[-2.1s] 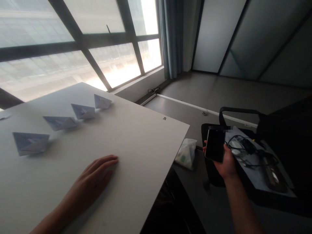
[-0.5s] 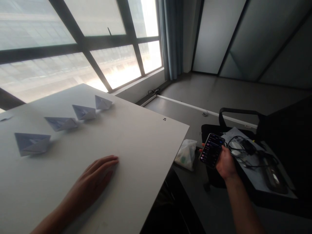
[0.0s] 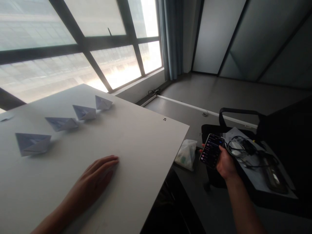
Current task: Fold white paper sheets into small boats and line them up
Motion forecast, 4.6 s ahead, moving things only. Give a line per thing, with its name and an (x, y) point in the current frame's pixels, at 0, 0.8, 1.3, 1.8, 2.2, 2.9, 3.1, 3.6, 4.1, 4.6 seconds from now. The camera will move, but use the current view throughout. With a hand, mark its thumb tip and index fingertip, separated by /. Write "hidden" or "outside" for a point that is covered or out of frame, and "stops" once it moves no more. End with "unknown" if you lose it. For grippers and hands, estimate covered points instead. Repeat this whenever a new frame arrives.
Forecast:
black smartphone: (213, 150) (212, 148) (214, 147) (214, 148) (215, 148) (214, 149) (215, 146) (208, 148) (205, 148) (206, 151)
left hand: (112, 175)/(118, 164) (112, 175)/(117, 164) (112, 175)/(118, 163) (111, 175)/(117, 163) (111, 175)/(118, 163) (111, 174)/(118, 163) (111, 175)/(117, 163) (164, 158)/(167, 142) (196, 148)/(200, 142) (197, 159)/(205, 145)
right hand: (218, 146)/(209, 141) (222, 151)/(212, 140) (219, 162)/(216, 140) (222, 152)/(214, 139) (223, 148)/(213, 139) (218, 154)/(212, 140) (217, 159)/(214, 141) (221, 160)/(208, 142) (211, 160)/(206, 144) (211, 164)/(207, 148)

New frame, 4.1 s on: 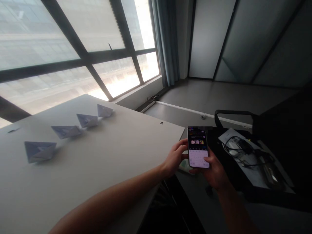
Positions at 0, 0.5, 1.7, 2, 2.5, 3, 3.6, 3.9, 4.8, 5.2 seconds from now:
black smartphone: (198, 147) (199, 149) (198, 148) (198, 148) (199, 148) (199, 149) (194, 153) (194, 154) (196, 154) (200, 149)
left hand: (190, 147)/(194, 141) (191, 157)/(198, 144) (191, 154)/(197, 140) (191, 153)/(196, 139) (189, 147)/(192, 138) (189, 145)/(194, 140) (186, 141)/(191, 135) (187, 142)/(192, 138) (166, 132)/(169, 129) (132, 149)/(138, 144)
right hand: (204, 157)/(200, 143) (204, 161)/(200, 147) (205, 154)/(199, 145) (201, 157)/(199, 145) (201, 166)/(200, 145) (203, 157)/(200, 145) (199, 168)/(195, 148) (198, 171)/(194, 148) (198, 169)/(195, 147) (203, 156)/(199, 143)

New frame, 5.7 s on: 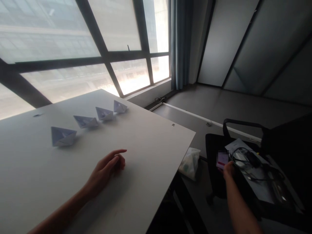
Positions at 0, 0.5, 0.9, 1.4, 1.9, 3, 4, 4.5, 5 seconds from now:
white paper boat: (63, 136) (63, 136) (63, 136) (63, 136) (63, 136) (63, 142) (73, 165) (67, 179) (54, 183)
left hand: (120, 156)/(125, 151) (115, 158)/(121, 152) (104, 168)/(111, 160) (88, 181)/(96, 175) (77, 175)/(74, 164) (69, 156)/(53, 146) (61, 185)/(70, 181) (55, 172)/(56, 174) outside/(1, 196)
right hand: (230, 161)/(225, 163) (223, 168)/(233, 169) (219, 166)/(231, 165) (154, 113)/(152, 106) (77, 159)/(75, 160) (75, 160)/(72, 161) (68, 157)/(67, 152) (60, 171)/(55, 175) (61, 165)/(64, 167)

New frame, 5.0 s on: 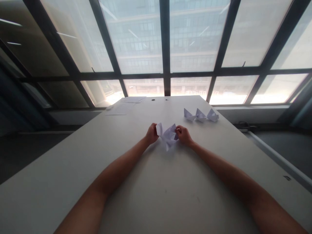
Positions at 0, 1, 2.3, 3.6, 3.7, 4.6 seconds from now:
white paper boat: (167, 136) (170, 135) (164, 137) (154, 138) (153, 138) (147, 146)
left hand: (159, 124)/(159, 127) (169, 131)/(170, 130) (163, 135)/(166, 125) (141, 132)/(141, 127) (145, 130)/(148, 124) (154, 149)/(154, 141)
right hand: (176, 130)/(175, 132) (177, 132)/(175, 132) (183, 132)/(182, 130) (169, 138)/(170, 130) (168, 139)/(167, 131) (172, 143)/(171, 135)

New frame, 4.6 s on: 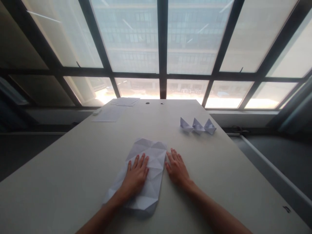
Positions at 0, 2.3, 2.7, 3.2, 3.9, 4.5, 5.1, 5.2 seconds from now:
white paper boat: (139, 177) (108, 174) (105, 189) stops
white paper boat: (186, 126) (186, 126) (186, 126) (186, 126) (187, 125) (161, 146) (167, 153) (166, 153)
left hand: (148, 168)/(149, 157) (127, 149)/(127, 141) (146, 150)/(149, 146) (164, 147)/(167, 145) (163, 150)/(166, 148) (161, 145)/(163, 142) (166, 149)/(168, 149) (165, 148)/(167, 150)
right hand: (168, 161)/(167, 150) (173, 157)/(170, 153) (173, 157)/(170, 152) (175, 156)/(171, 151) (192, 130)/(191, 130) (162, 155)/(162, 157) (171, 147)/(171, 152) (171, 148)/(171, 149)

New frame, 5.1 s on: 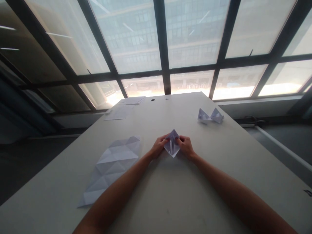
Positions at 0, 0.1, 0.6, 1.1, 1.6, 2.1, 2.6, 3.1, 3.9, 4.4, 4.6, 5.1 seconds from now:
left hand: (170, 139)/(173, 140) (169, 138)/(171, 140) (172, 141)/(176, 141) (168, 139)/(169, 140) (166, 135)/(168, 137) (164, 135)/(166, 135) (165, 135)/(164, 130) (162, 133)/(163, 135) (159, 132)/(160, 132) (167, 137)/(164, 136) (166, 136)/(164, 138) (161, 134)/(159, 139)
right hand: (175, 137)/(175, 143) (175, 138)/(175, 139) (175, 136)/(175, 137) (186, 131)/(183, 134) (176, 136)/(174, 133) (177, 135)/(176, 137) (178, 135)/(177, 137) (178, 138)/(179, 142) (177, 139)/(180, 144) (179, 136)/(182, 141) (180, 135)/(181, 138) (171, 146)/(172, 146)

